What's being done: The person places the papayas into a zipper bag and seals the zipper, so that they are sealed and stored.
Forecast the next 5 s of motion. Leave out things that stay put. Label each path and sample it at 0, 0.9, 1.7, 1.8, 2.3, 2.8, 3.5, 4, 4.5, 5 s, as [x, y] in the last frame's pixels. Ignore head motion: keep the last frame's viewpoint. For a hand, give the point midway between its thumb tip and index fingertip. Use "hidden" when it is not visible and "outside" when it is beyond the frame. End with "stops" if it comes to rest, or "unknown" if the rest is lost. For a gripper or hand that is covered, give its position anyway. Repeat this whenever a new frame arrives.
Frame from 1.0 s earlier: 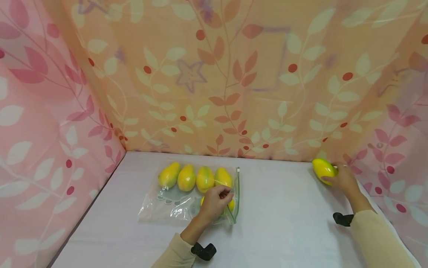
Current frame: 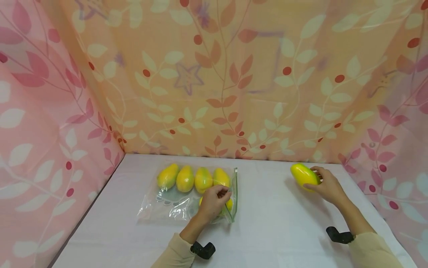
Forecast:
yellow-green papaya: [304, 177] [272, 189] [247, 205] [245, 205] [236, 203] [233, 204] [230, 204] [219, 206] [216, 207] [216, 207]
right hand: [307, 178] [274, 190] [248, 205] [246, 205] [236, 204] [239, 204] [238, 204] [232, 204] [237, 201] [240, 196]

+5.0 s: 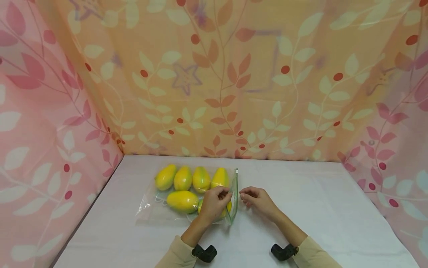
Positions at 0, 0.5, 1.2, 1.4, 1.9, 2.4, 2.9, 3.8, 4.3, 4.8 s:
left hand: [231, 195] [231, 195] [231, 196] [231, 196] [231, 196] [231, 197] [232, 203] [233, 201] [228, 181] [225, 163]
right hand: [239, 196] [243, 190] [243, 180] [242, 177] [237, 173] [234, 174] [235, 172] stops

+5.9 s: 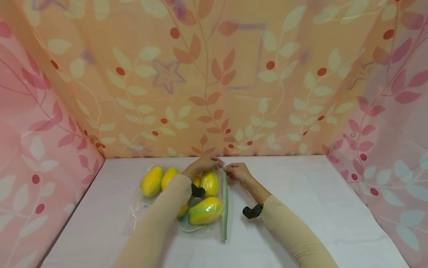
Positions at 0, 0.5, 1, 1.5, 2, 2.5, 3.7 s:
clear zipper bag: [181, 200] [181, 200] [181, 200] [182, 201] [185, 198] [190, 197] [195, 197]
left hand: [221, 165] [221, 166] [219, 162] [219, 160] [220, 156] [224, 155] [225, 157]
right hand: [222, 169] [221, 169] [222, 179] [225, 205] [229, 237] [237, 233] [243, 234]

